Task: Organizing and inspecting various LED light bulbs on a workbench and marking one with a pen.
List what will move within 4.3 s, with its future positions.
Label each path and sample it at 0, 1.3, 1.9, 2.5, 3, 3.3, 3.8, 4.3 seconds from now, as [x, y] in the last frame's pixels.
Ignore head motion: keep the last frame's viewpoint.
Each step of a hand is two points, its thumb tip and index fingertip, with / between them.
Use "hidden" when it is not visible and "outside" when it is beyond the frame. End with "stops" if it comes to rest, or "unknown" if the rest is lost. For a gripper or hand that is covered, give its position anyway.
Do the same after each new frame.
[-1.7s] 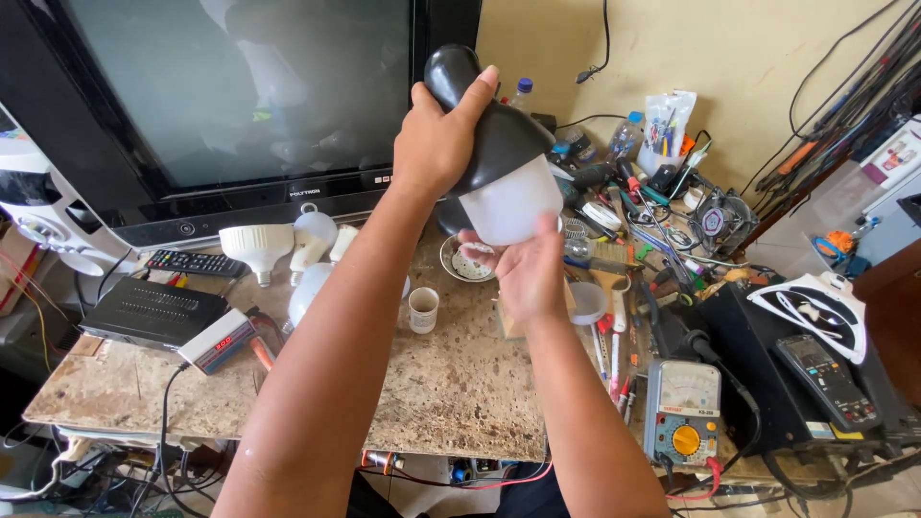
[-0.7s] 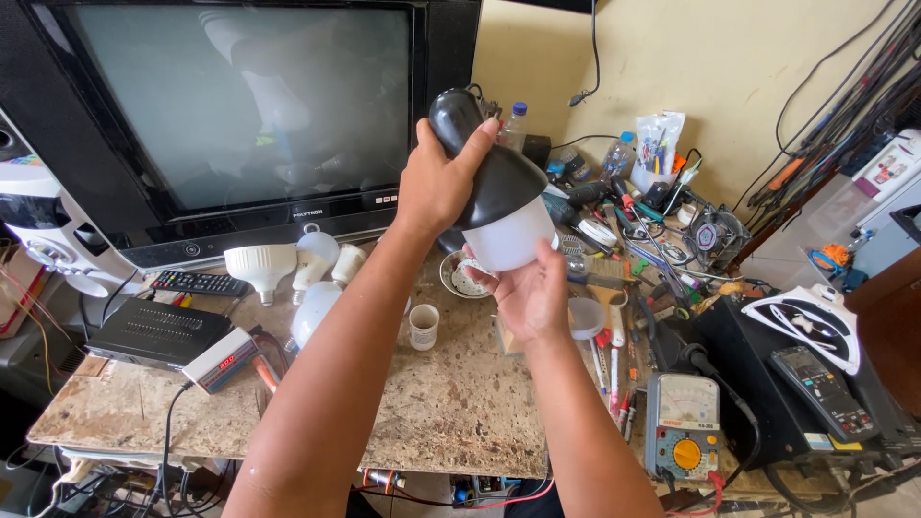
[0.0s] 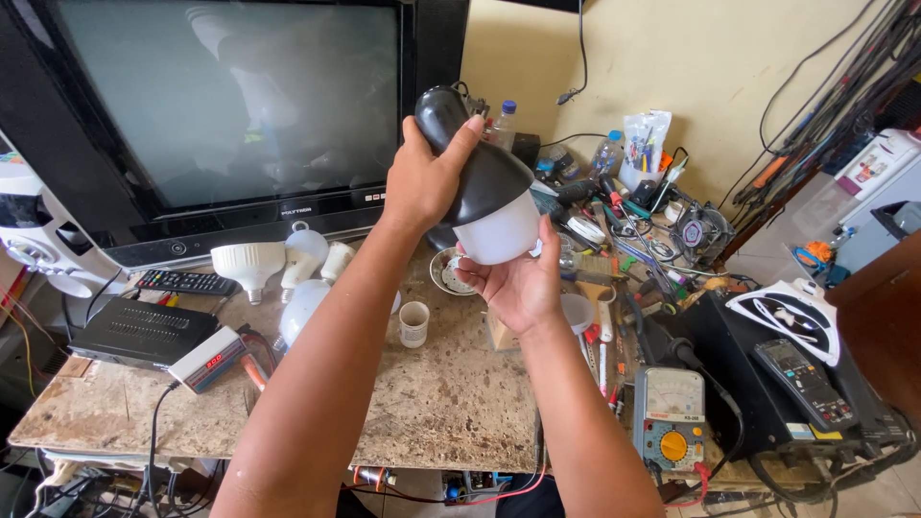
large white cylindrical LED bulb: [498, 229] [476, 236] [483, 231] [498, 237] [501, 305] [464, 401] [453, 349] [447, 340]
left hand: [481, 118]/[436, 135] [465, 130]/[436, 126] [465, 126]/[437, 137] [459, 129]/[430, 151] [457, 128]/[435, 150] [392, 149]/[399, 150] [338, 424]/[314, 414] [365, 405]/[353, 400]
right hand: [551, 217]/[479, 227] [534, 234]/[472, 214] [461, 257]/[538, 217] [532, 229]/[462, 221] [479, 360]/[533, 293] [474, 445]/[490, 367] [453, 348]/[452, 303] [375, 317]/[364, 296]

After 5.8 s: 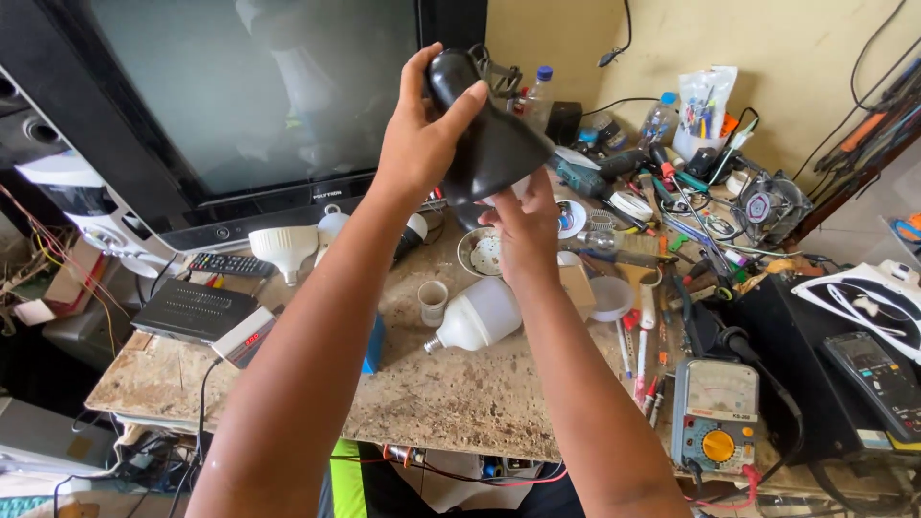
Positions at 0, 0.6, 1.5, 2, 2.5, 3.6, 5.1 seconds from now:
black desk lamp: [486, 141] [477, 142] [479, 142] [482, 144] [478, 147] [476, 148] [438, 202]
small white round LED bulb: [511, 190] [491, 198] [494, 191] [496, 194] [490, 197] [499, 201] hidden
right hand: [489, 180]/[508, 146] [520, 175]/[450, 195] [523, 166]/[461, 187] [517, 173]/[467, 185] [510, 179]/[473, 176] [509, 179]/[480, 188] [497, 362]/[475, 298]

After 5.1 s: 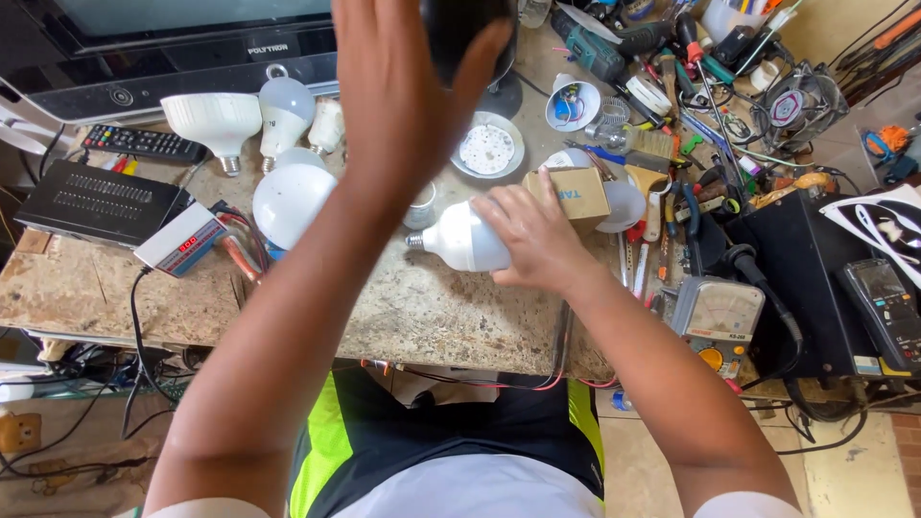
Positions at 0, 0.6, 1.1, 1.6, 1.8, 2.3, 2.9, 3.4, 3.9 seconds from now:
large white cylindrical LED bulb: [466, 237] [477, 282] [476, 277] [476, 283] [457, 278] [458, 267] [453, 264] [438, 257] [436, 255]
right hand: [494, 275]/[472, 201] [479, 327]/[480, 246] [472, 321]/[481, 245] [471, 331]/[480, 249] [476, 356]/[499, 310] [609, 278]/[616, 256] [609, 230]/[618, 234] [622, 257]/[628, 247] [608, 303]/[604, 297]

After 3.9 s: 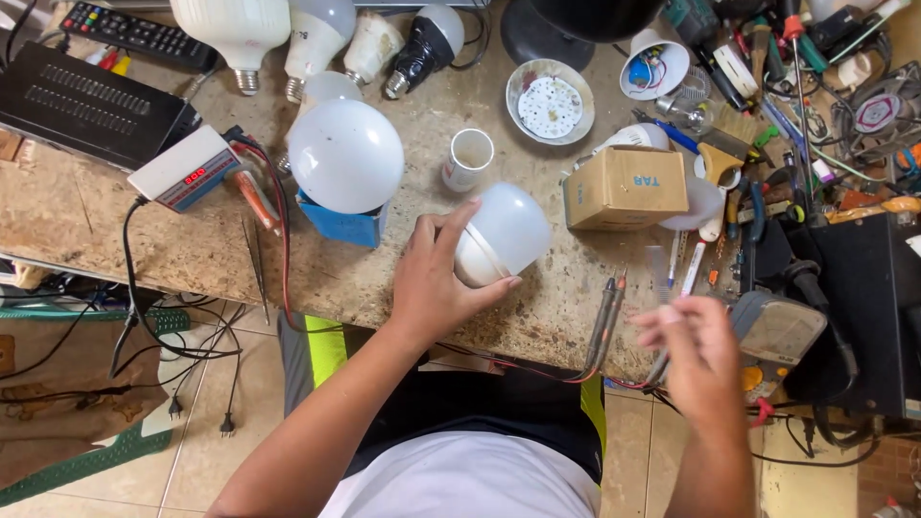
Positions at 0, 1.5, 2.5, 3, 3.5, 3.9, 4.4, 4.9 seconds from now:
large white cylindrical LED bulb: [498, 237] [512, 224] [521, 235] [534, 239] [539, 249] [545, 259] stops
thin flat metal blade: [659, 281] [540, 244] [541, 252] [546, 264] [548, 262] [553, 275] [561, 284] [565, 275]
left hand: [512, 288]/[475, 202] [525, 261]/[507, 186] [534, 270]/[514, 199] [544, 276]/[525, 205] [545, 286]/[536, 219] [548, 296]/[519, 226] [549, 303]/[535, 232] [555, 308]/[532, 223]
right hand: [670, 312]/[664, 304] [540, 243]/[526, 223] [552, 255]/[535, 241] [560, 281]/[546, 257] [555, 281]/[551, 258] [555, 292]/[558, 270] [564, 298]/[565, 280] [580, 283]/[568, 273]

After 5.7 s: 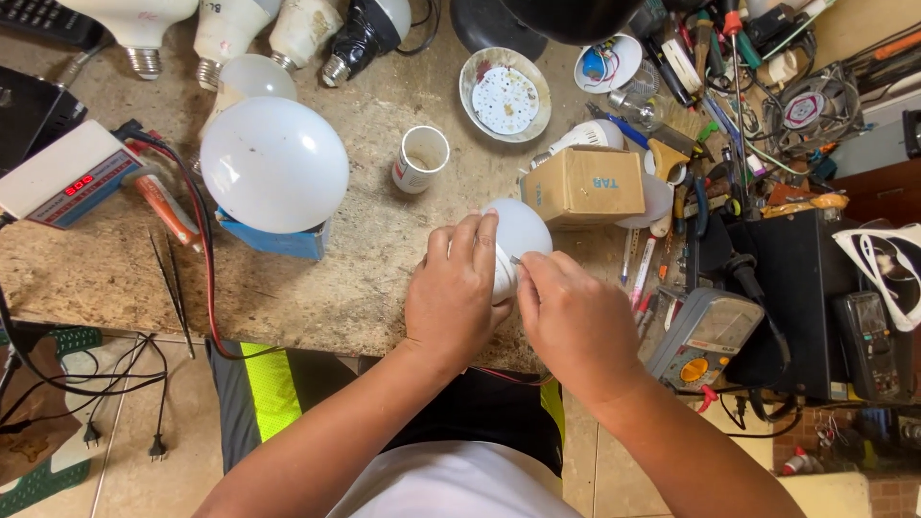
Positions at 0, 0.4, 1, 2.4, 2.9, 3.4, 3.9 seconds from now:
large white cylindrical LED bulb: [508, 245] [508, 240] [508, 256] [494, 276] [492, 276] [491, 264] [480, 275]
thin flat metal blade: [517, 262] [501, 246] [522, 280] hidden hidden [587, 256] [611, 279]
left hand: [502, 295]/[487, 215] [500, 287]/[487, 220] [519, 298]/[484, 223] [493, 335]/[463, 233] [500, 333]/[450, 243] [475, 317]/[467, 231] [440, 322]/[466, 242]
right hand: [526, 271]/[522, 261] [518, 265]/[512, 255] [528, 294]/[526, 278] [527, 292]/[543, 244] [539, 289]/[543, 241] [584, 277]/[583, 266] [569, 255]/[547, 238]

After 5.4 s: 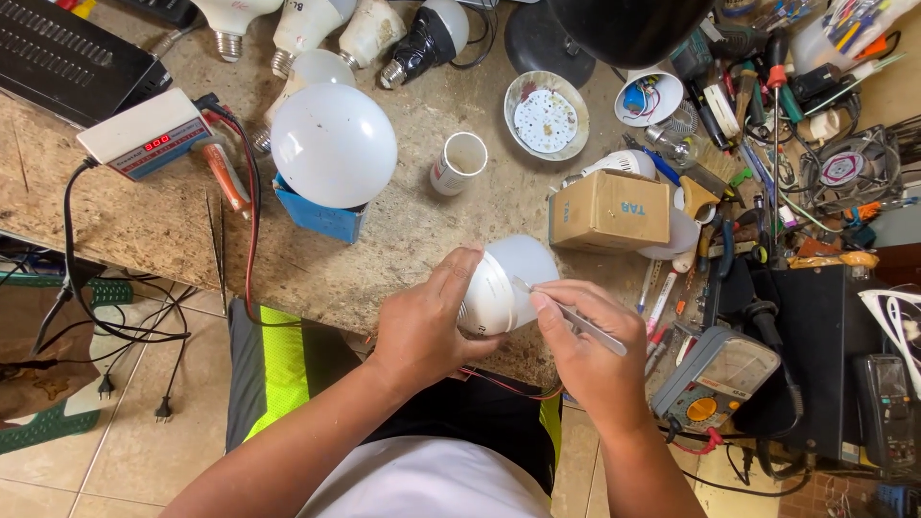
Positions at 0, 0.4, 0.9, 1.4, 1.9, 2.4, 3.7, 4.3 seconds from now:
large white cylindrical LED bulb: [504, 286] [506, 286] [506, 282] [517, 273] [513, 269] [515, 270] stops
thin flat metal blade: [576, 319] [573, 329] [626, 300] [553, 252] [542, 261] [544, 273] stops
left hand: [497, 341]/[480, 251] [493, 343]/[481, 248] [463, 309]/[499, 238] [552, 307]/[528, 229] [540, 283]/[533, 229] stops
right hand: [540, 298]/[534, 297] [545, 307]/[536, 298] [691, 349]/[589, 262] [566, 263]/[563, 229] [554, 267]/[540, 256] [557, 278]/[540, 272] [560, 266]/[545, 270] [557, 256]/[550, 269]

